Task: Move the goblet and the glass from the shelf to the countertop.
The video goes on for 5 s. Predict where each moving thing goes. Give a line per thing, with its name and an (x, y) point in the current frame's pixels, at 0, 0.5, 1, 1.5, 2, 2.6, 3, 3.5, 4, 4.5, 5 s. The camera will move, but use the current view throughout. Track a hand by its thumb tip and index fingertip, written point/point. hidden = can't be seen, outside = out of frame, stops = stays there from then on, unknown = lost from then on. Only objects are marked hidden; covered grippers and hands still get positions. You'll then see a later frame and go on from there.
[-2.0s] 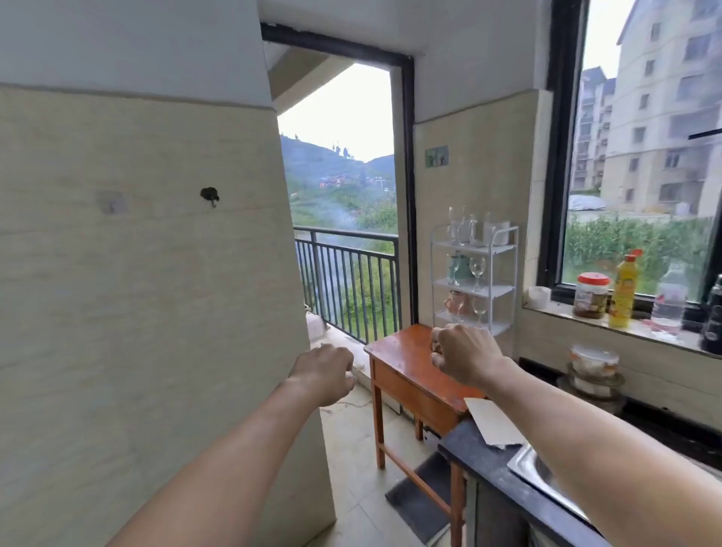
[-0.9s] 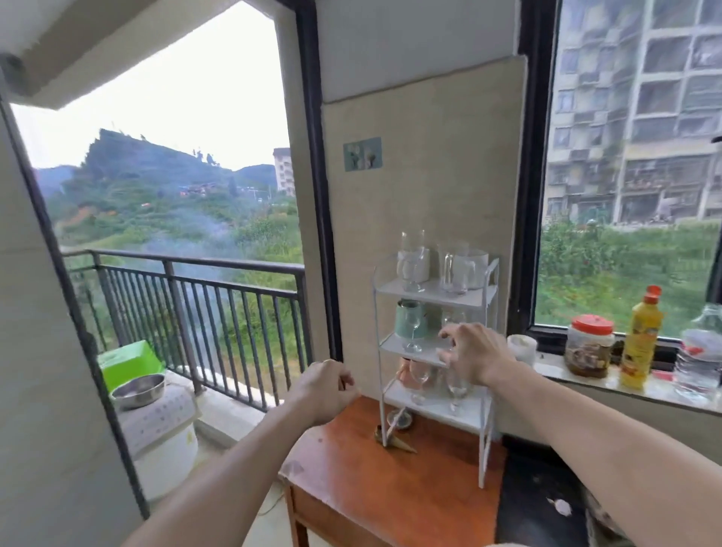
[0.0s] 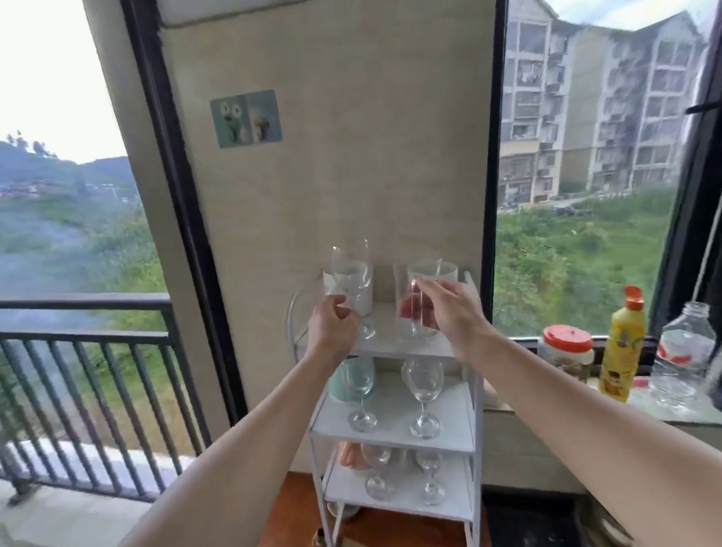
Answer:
large clear goblet: (353, 285) (352, 287) (381, 356) hidden hidden hidden hidden hidden hidden hidden hidden
smooth glass with handle: (416, 298) (428, 302) (536, 403) hidden hidden hidden hidden hidden hidden hidden hidden
left hand: (354, 312)/(346, 298) (359, 309)/(362, 304) (396, 393)/(410, 369) unknown
right hand: (417, 278)/(405, 294) (433, 282)/(422, 295) (592, 378)/(596, 406) unknown

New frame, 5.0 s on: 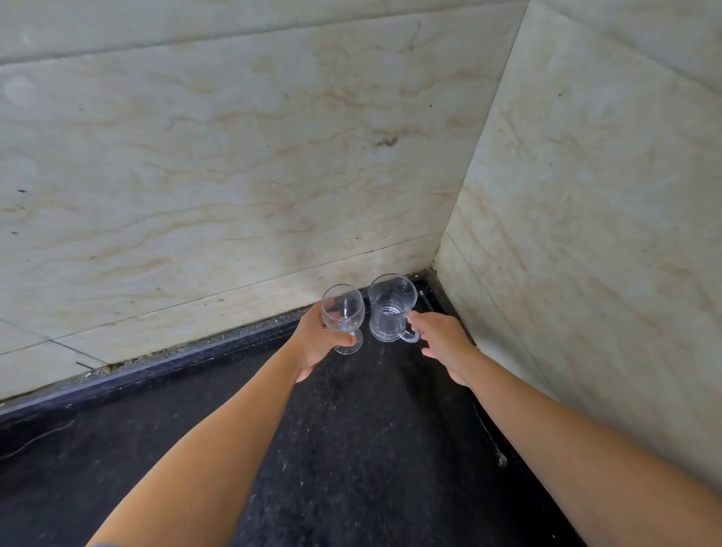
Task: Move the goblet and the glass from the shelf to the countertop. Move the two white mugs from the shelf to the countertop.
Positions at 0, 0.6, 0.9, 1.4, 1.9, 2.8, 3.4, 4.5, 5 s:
left hand: (358, 347)/(350, 308) (175, 499)/(188, 461) outside unknown
right hand: (410, 314)/(409, 329) (290, 421)/(304, 403) outside unknown

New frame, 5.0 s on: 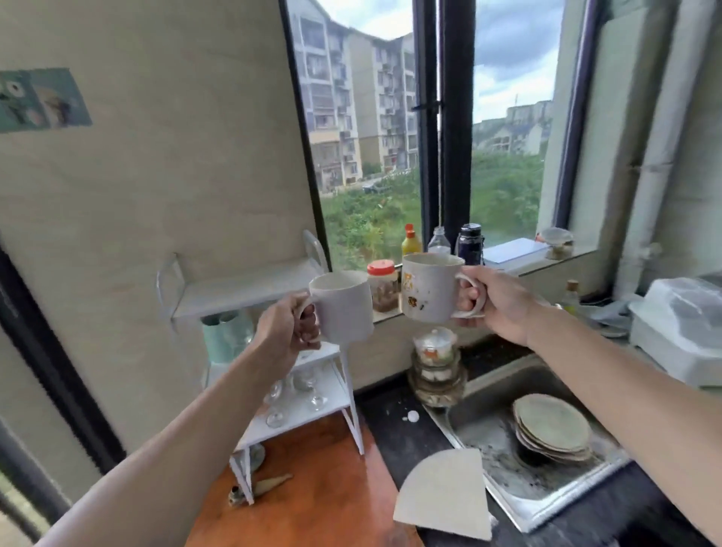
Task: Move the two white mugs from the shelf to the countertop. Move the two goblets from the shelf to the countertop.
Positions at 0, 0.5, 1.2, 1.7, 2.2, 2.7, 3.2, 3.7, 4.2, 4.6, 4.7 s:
plain white mug: (342, 307) outside outside outside hidden hidden hidden hidden hidden hidden hidden
white mug with cartoon print: (432, 286) outside outside hidden hidden hidden hidden hidden hidden hidden hidden
left hand: (307, 304)/(303, 315) (691, 350)/(704, 368) outside outside unknown
right hand: (462, 269)/(462, 284) outside unknown

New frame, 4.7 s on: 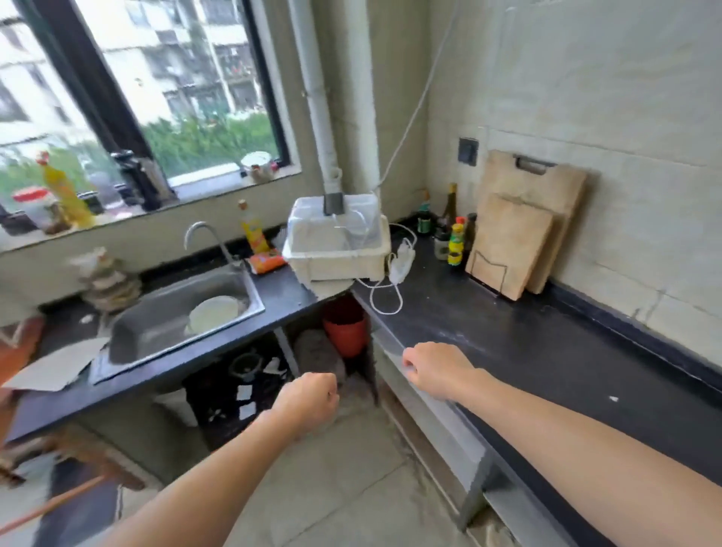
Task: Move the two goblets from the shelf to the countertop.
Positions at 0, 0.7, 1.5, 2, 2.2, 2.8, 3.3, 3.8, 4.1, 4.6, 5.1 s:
small narrow goblet: hidden outside outside outside outside outside outside (46, 294) (150, 324) (369, 364) (600, 464)
small round goblet: hidden outside outside outside outside outside outside (78, 310) (184, 368) (418, 470) outside
left hand: (334, 391)/(332, 398) outside outside outside outside outside outside (30, 281)/(42, 276) (130, 313)/(156, 307) (365, 354)/(385, 350) (624, 463)/(647, 461)
right hand: (410, 365)/(411, 366) outside outside outside outside outside outside (50, 298)/(85, 289) (158, 351)/(195, 344) (398, 441)/(443, 454) outside

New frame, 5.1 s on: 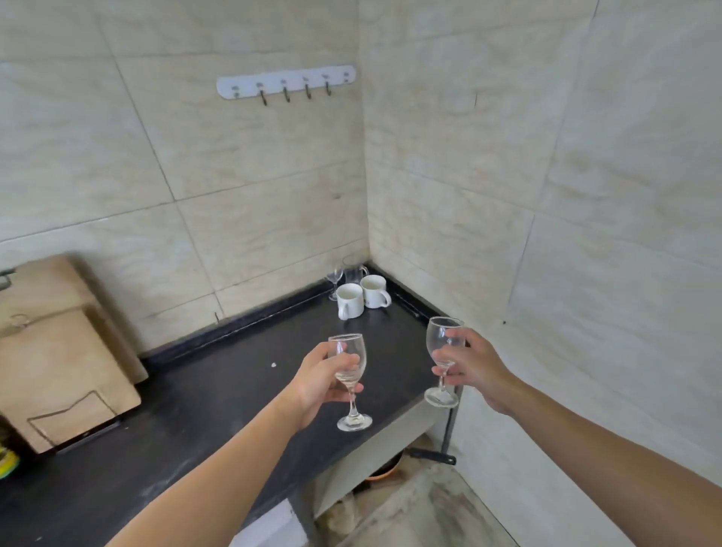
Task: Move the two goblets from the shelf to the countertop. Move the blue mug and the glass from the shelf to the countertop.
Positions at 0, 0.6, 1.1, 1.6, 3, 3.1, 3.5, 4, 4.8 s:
small narrow goblet: (350, 379) (369, 313) (365, 307) (370, 310) hidden hidden hidden hidden hidden
small round goblet: (443, 359) (420, 295) (396, 297) (394, 300) hidden hidden hidden hidden hidden
left hand: (358, 361)/(353, 350) (376, 299)/(367, 300) (374, 307)/(365, 299) (377, 316)/(365, 301) unknown
right hand: (432, 354)/(440, 336) (413, 293)/(418, 284) (393, 306)/(395, 291) (394, 312)/(395, 296) unknown

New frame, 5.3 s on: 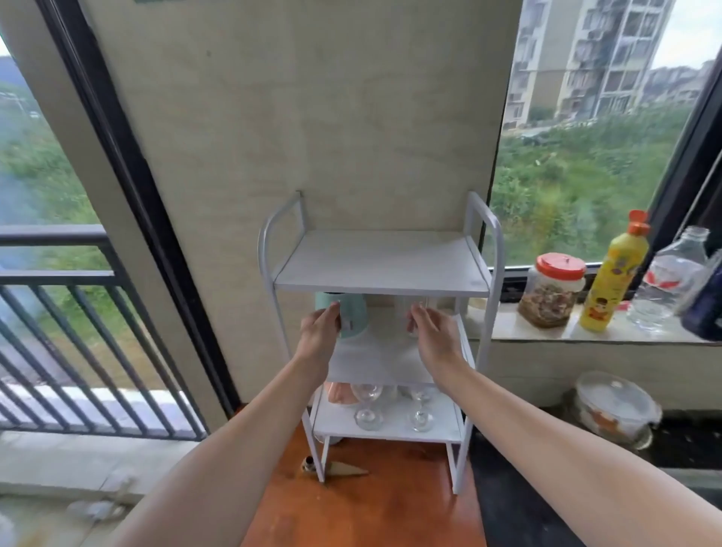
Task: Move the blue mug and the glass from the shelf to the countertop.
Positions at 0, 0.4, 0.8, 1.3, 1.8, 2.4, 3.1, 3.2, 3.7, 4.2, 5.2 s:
blue-green mug: (344, 314) (349, 336) (362, 399) outside hidden hidden hidden hidden hidden hidden hidden
ribbed glass with handle: (415, 314) (411, 330) (437, 393) outside hidden hidden hidden hidden hidden hidden hidden
left hand: (335, 304)/(342, 323) (331, 342)/(337, 353) (325, 397)/(331, 414) outside unknown
right hand: (415, 305)/(410, 330) (414, 329)/(405, 353) (466, 395)/(466, 420) outside unknown

